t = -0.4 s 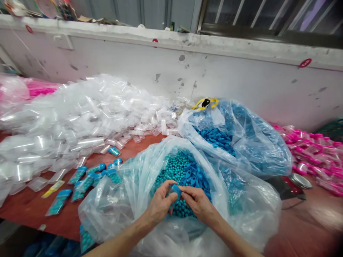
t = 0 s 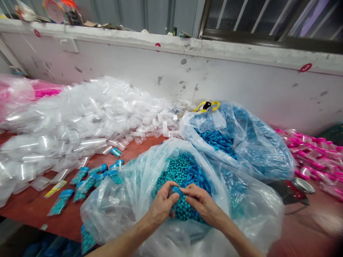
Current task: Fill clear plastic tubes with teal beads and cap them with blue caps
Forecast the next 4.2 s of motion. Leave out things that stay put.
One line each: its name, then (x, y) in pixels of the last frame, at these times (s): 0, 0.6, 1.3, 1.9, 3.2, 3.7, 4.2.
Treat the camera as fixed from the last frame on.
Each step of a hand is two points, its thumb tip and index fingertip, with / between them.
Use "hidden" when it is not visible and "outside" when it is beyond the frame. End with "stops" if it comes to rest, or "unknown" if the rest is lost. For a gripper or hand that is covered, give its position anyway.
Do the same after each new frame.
clear plastic tube: (174, 199) (176, 194) (178, 198) (83, 171) (96, 157) stops
blue cap: (176, 191) (177, 186) (178, 186) hidden (102, 157) stops
large clear bag of teal beads: (181, 201) (181, 201) (181, 201) (181, 201) (175, 185) (186, 190) (188, 200)
left hand: (180, 192)/(178, 189) (182, 193)/(181, 182) (182, 192)/(180, 183) (68, 190)/(69, 178) (126, 194)/(129, 188) (140, 187)/(140, 183) (122, 195)/(125, 193)
right hand: (184, 197)/(178, 195) (170, 214)/(176, 179) (172, 210)/(180, 176) (167, 205)/(160, 195) (132, 185)/(130, 181) (132, 195)/(127, 190) (178, 186)/(178, 182)

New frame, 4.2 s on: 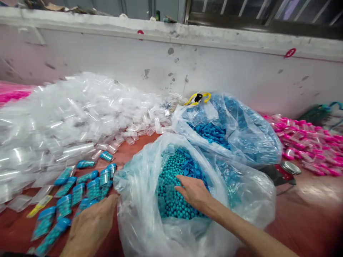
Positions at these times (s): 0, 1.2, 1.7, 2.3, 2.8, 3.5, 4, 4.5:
clear plastic tube: (171, 194) (163, 188) (167, 195) (169, 197) (172, 199) (174, 197) (173, 202) (175, 197)
blue cap: hidden hidden hidden hidden (181, 193) (177, 188) (175, 194) (175, 187)
left hand: (117, 203)/(121, 200) (170, 179)/(168, 179) (173, 187)/(170, 184) (175, 194)/(173, 188) (179, 200)/(178, 195) (181, 196)/(178, 182) (180, 197)/(178, 191) (181, 193)/(177, 180)
right hand: (176, 185)/(175, 181) (181, 185)/(177, 186) (192, 195)/(187, 192) (190, 193)/(188, 188) (181, 200)/(174, 183) (183, 189)/(177, 194) (185, 201)/(180, 201) (172, 228)/(176, 180)

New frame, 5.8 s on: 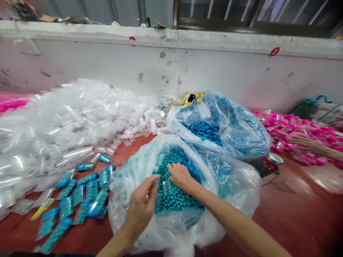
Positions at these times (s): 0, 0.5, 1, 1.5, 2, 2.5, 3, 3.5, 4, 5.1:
clear plastic tube: (167, 188) (168, 169) (168, 187) (168, 192) (165, 189) (166, 189) (170, 192) (169, 192) (170, 194) (173, 191)
left hand: (154, 184)/(157, 176) (172, 173)/(172, 169) (171, 181)/(169, 186) (172, 184)/(171, 183) (169, 182)/(168, 181) (171, 183)/(171, 182) (174, 187)/(173, 179) (174, 187)/(173, 181) (174, 186)/(173, 182) (179, 187)/(179, 180)
right hand: (172, 177)/(169, 172) (172, 170)/(170, 167) (184, 182)/(182, 182) (188, 176)/(185, 177) (178, 179)/(176, 176) (176, 186)/(171, 186) (178, 181)/(177, 187) (177, 189)/(175, 194) (180, 179)/(178, 174) (170, 207)/(173, 178)

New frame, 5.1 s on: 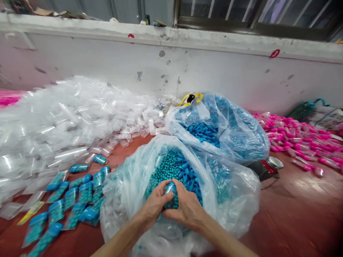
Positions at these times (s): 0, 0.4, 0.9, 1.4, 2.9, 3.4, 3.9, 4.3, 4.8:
clear plastic tube: (170, 196) (172, 198) (110, 175) (86, 193) stops
blue cap: (170, 188) (171, 190) (115, 170) (90, 186) stops
clear plastic tube: hidden hidden hidden hidden hidden (170, 164) (168, 172) (165, 177) (153, 179)
left hand: (175, 193)/(176, 184) (178, 192)/(175, 190) (120, 173)/(118, 166) (163, 199)/(169, 194) (160, 170)/(162, 161) (162, 172)/(160, 157) (168, 178)/(171, 171) (167, 177)/(167, 172) (157, 180)/(156, 179)
right hand: (166, 213)/(170, 182) (165, 215)/(171, 185) (176, 194)/(173, 182) (145, 200)/(144, 201) (167, 166)/(164, 166) (179, 167)/(177, 168) (172, 174)/(171, 176) (172, 182)/(170, 181) (176, 176)/(174, 175)

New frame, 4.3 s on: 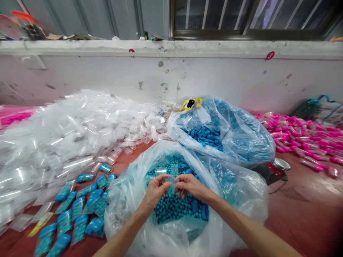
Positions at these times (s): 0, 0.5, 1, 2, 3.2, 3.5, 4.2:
clear plastic tube: (169, 183) (158, 186) (163, 189) (162, 187) (169, 200) (168, 191) hidden
clear plastic tube: hidden (175, 171) hidden hidden (164, 170) (169, 179) hidden
left hand: (171, 183)/(171, 178) (162, 186)/(161, 185) (167, 190)/(166, 188) (169, 189)/(166, 182) (165, 207)/(168, 190) (169, 199)/(168, 184) (161, 208)/(163, 192)
right hand: (176, 188)/(174, 187) (180, 181)/(178, 181) (168, 188)/(165, 187) (171, 191)/(169, 193) (165, 175)/(161, 174) (170, 185)/(168, 182) (170, 170)/(166, 168)

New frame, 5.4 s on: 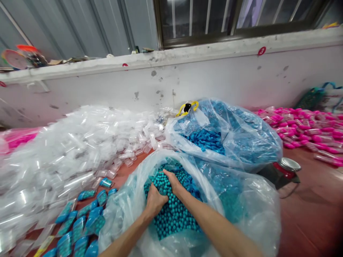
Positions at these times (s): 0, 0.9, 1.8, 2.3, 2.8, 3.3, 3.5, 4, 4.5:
clear plastic tube: hidden (162, 197) (165, 202) (176, 207) (174, 205) (171, 207) (171, 214) stops
blue cap: hidden hidden hidden (188, 198) (189, 201) (184, 206) (176, 204) (174, 204) (173, 206)
left hand: (165, 196)/(159, 179) (165, 202)/(159, 186) (168, 204)/(168, 196) (177, 210)/(180, 205) (176, 207)/(176, 209) (174, 208)/(175, 205) (175, 208)/(176, 206) (176, 210)/(177, 201) (176, 207)/(176, 199)
right hand: (162, 170)/(157, 175) (190, 180)/(185, 180) (196, 209)/(192, 207) (196, 207)/(190, 197) (193, 207)/(193, 205) (189, 208)/(184, 206) (183, 205)/(179, 202) (180, 204)/(178, 207) (181, 208)/(177, 214)

